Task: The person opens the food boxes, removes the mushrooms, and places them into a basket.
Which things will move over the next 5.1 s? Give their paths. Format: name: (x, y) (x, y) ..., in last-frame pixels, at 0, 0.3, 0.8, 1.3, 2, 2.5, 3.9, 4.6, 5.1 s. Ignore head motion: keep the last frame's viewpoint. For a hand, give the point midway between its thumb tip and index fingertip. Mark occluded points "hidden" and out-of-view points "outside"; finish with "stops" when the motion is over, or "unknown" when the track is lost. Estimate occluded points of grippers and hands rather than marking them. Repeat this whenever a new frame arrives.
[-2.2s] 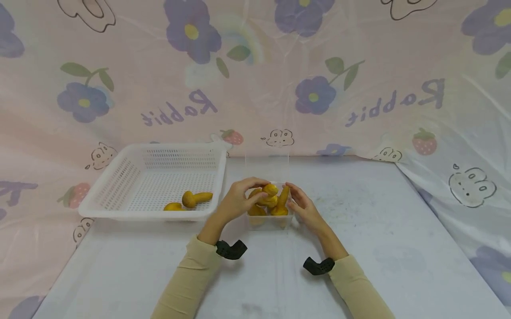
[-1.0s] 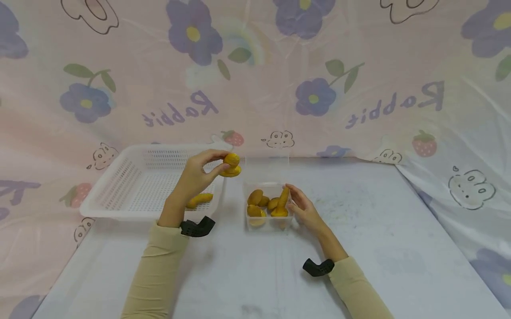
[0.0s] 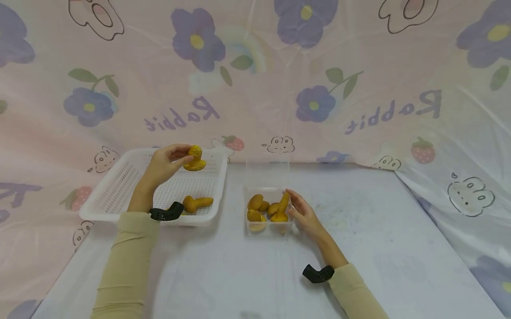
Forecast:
yellow-brown mushroom: (195, 159) (193, 163) (187, 177) (196, 195) stops
left hand: (193, 153) (191, 158) (190, 171) (190, 172) (209, 177) (246, 193) (274, 200) (287, 201) (289, 204)

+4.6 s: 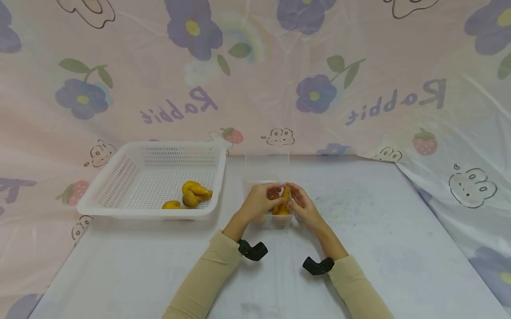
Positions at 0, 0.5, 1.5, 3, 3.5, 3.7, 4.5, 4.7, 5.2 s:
yellow-brown mushroom: (283, 201) (285, 200) (279, 199) (259, 172) (239, 162) (227, 158) (206, 153) (204, 154) (202, 164)
left hand: (287, 194) (289, 198) (284, 192) (259, 166) (237, 155) (225, 152) (201, 146) (198, 147) (197, 158)

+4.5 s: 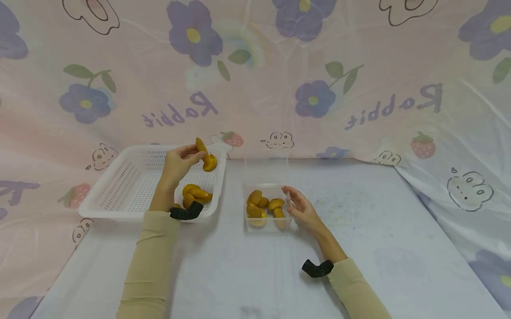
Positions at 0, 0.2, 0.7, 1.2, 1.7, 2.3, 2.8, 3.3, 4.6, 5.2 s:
yellow-brown mushroom: (206, 156) (203, 157) (202, 168) (212, 173) stops
yellow-brown mushroom: (257, 198) (257, 198) (257, 198) (257, 198) (257, 198) (257, 198) (257, 198) (263, 198) (269, 199) (267, 192)
left hand: (202, 149) (198, 150) (197, 161) (193, 160) (209, 161) (247, 182) (258, 192) (266, 195) (273, 200) (270, 194)

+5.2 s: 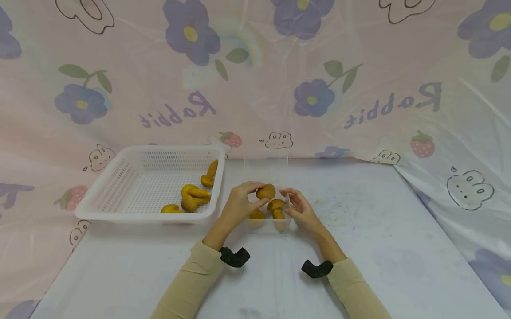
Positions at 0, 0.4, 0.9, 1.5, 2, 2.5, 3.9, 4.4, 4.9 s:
yellow-brown mushroom: (266, 192) (258, 186) (237, 175) (214, 164) (200, 157) (191, 156) (183, 177) stops
left hand: (269, 195) (260, 187) (238, 176) (211, 163) (196, 154) (187, 150) (180, 160) (189, 159) (204, 162)

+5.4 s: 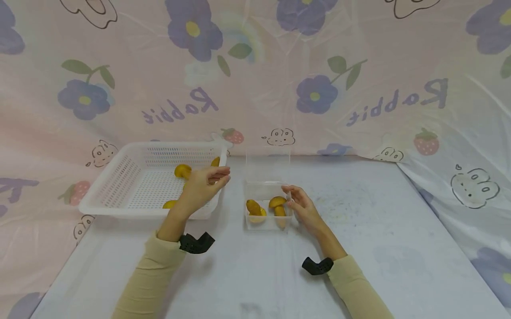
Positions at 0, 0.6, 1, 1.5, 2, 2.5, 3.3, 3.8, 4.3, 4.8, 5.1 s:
yellow-brown mushroom: (255, 211) (255, 211) (255, 211) (256, 211) (255, 210) (257, 207) (256, 204) (252, 192) (237, 181) (213, 169) (195, 166)
left hand: (232, 175) (252, 192) (257, 200) (258, 204) (262, 205) (260, 204) (255, 200) (246, 190) (231, 181) (204, 174) (186, 169)

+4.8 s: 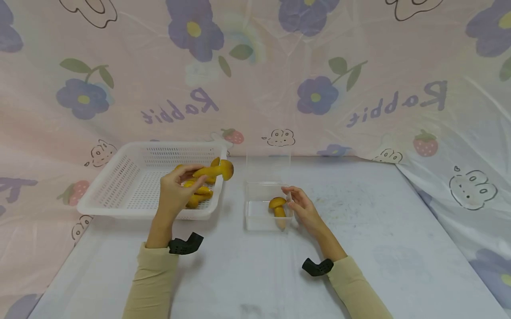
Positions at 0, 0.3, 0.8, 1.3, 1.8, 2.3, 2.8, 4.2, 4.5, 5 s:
yellow-brown mushroom: (215, 170) (197, 167) (173, 170) (166, 173) (154, 202) stops
left hand: (205, 175) (187, 170) (163, 170) (156, 172) (154, 169) (186, 167) (233, 178) (279, 200) (280, 203) (282, 206)

